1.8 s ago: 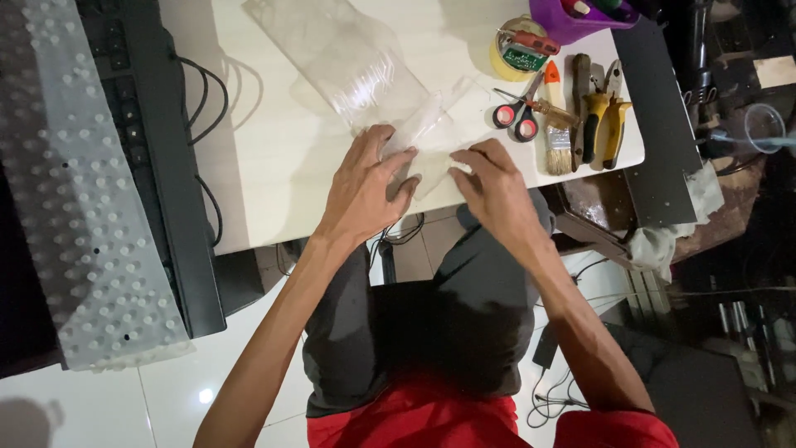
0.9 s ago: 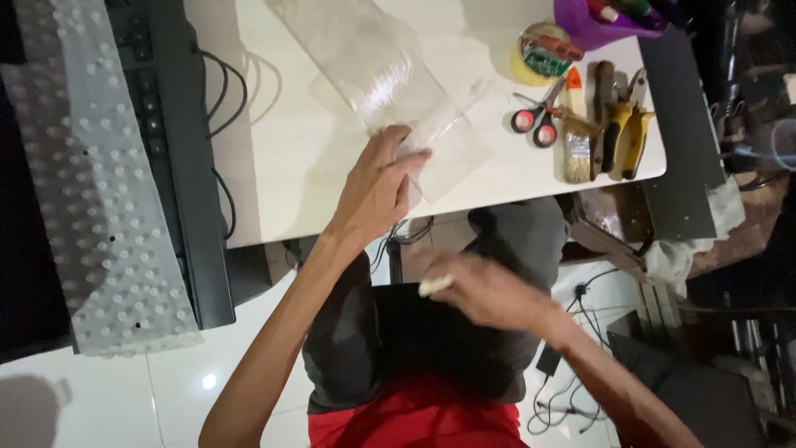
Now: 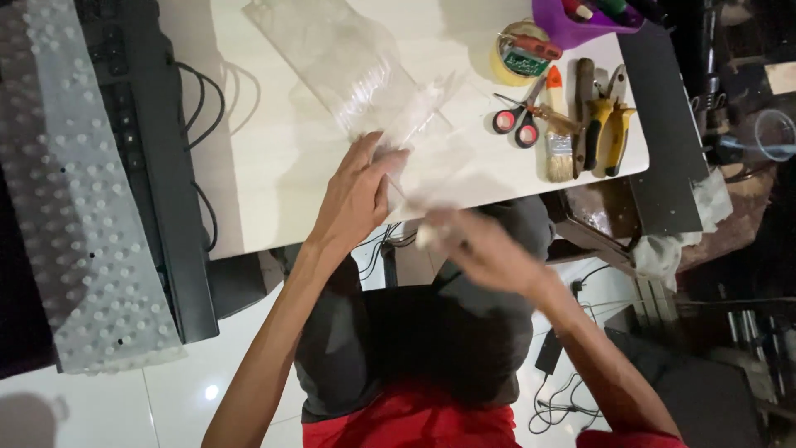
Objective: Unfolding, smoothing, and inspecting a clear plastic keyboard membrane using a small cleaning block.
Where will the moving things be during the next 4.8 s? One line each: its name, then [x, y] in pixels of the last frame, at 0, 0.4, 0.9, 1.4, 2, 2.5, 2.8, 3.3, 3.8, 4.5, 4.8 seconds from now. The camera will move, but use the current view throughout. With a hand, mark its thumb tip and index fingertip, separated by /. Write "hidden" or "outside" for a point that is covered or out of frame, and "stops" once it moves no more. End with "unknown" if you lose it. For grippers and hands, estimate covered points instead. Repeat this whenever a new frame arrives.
clear plastic keyboard membrane: [367, 90] [359, 95] [354, 99] [355, 100] [345, 102] stops
small white cleaning block: [427, 235] [423, 268] [439, 192] [417, 209] [433, 188] [421, 198] [420, 200] [420, 200] [437, 182] [443, 177] [452, 179]
left hand: [382, 178]/[406, 155] [384, 179]/[398, 154] [395, 190]/[393, 172] [394, 191]/[394, 176] [401, 191]/[397, 168] stops
right hand: [434, 247]/[423, 227] [426, 279]/[415, 260] [439, 202]/[432, 184] [422, 220]/[410, 206] [432, 196]/[424, 175] [421, 209]/[416, 188] [418, 212]/[416, 197] [418, 211]/[416, 195] [435, 193]/[437, 178] [441, 186]/[443, 173] [451, 185]/[450, 169]

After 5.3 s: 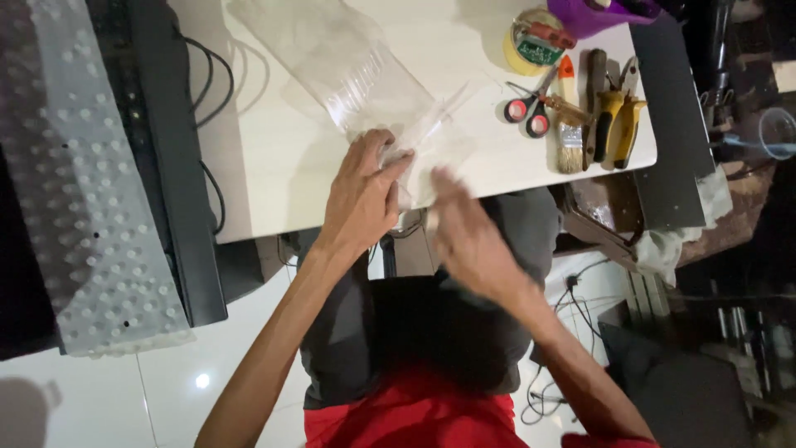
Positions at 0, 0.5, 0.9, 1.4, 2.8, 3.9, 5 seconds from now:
small white cleaning block: [433, 220] [430, 265] [415, 176] [408, 185] [415, 190] [406, 187] [422, 192]
right hand: [447, 225]/[431, 200] [426, 279]/[424, 261] [418, 188]/[411, 169] [411, 194]/[399, 176] [424, 198]/[412, 185] [413, 196]/[396, 182] [428, 200]/[419, 181]

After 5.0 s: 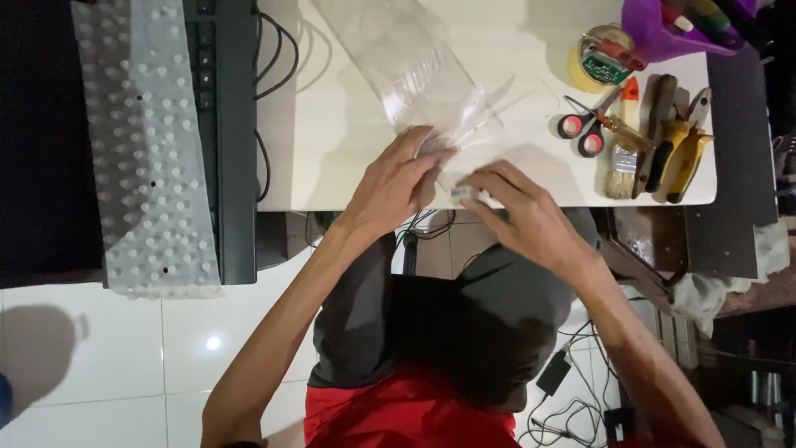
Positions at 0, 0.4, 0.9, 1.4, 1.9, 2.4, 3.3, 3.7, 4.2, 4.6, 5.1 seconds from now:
small white cleaning block: [461, 193] [442, 186] [438, 182] [441, 182] [440, 180] [439, 176] [443, 253] [430, 254] [428, 295] [429, 287] [478, 208]
left hand: [427, 174]/[447, 156] [430, 175]/[437, 158] [417, 172]/[445, 145] [411, 169]/[449, 145] [409, 167]/[445, 144] [407, 171]/[448, 145] [415, 162]/[450, 146] stops
right hand: [466, 202]/[460, 181] [448, 190]/[438, 179] [445, 185]/[436, 175] [447, 185]/[434, 173] [450, 183]/[430, 168] [449, 183]/[432, 168] [446, 250]/[425, 211] [428, 257]/[424, 228] [431, 300]/[423, 294] [430, 292]/[426, 284] [487, 224]/[474, 204]

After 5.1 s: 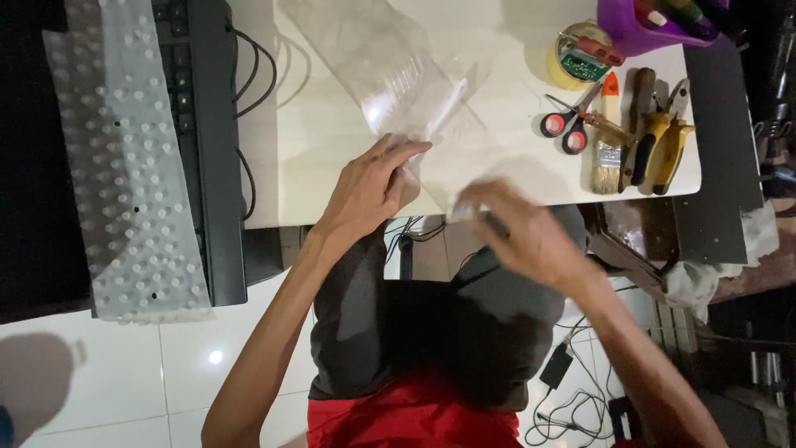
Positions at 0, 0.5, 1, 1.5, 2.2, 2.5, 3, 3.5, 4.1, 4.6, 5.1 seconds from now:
small white cleaning block: [461, 213] [466, 189] [448, 202] [442, 192] [418, 179] [438, 203] [438, 198] [439, 208] [425, 266] [430, 301] [453, 251]
left hand: [397, 171]/[432, 147] [417, 180]/[427, 155] [425, 187]/[428, 155] [415, 182]/[429, 155] [400, 175]/[425, 152] [403, 174]/[429, 151] [406, 173]/[429, 151] [406, 170]/[434, 150] [404, 168]/[434, 147] [405, 167]/[437, 148] [387, 158]/[420, 148]
right hand: [472, 228]/[457, 209] [469, 197]/[463, 181] [451, 214]/[441, 198] [442, 199]/[437, 181] [421, 185]/[413, 172] [446, 207]/[447, 207] [444, 200]/[440, 194] [442, 212]/[448, 210] [424, 271]/[423, 251] [432, 310]/[425, 301] [448, 256]/[460, 237]

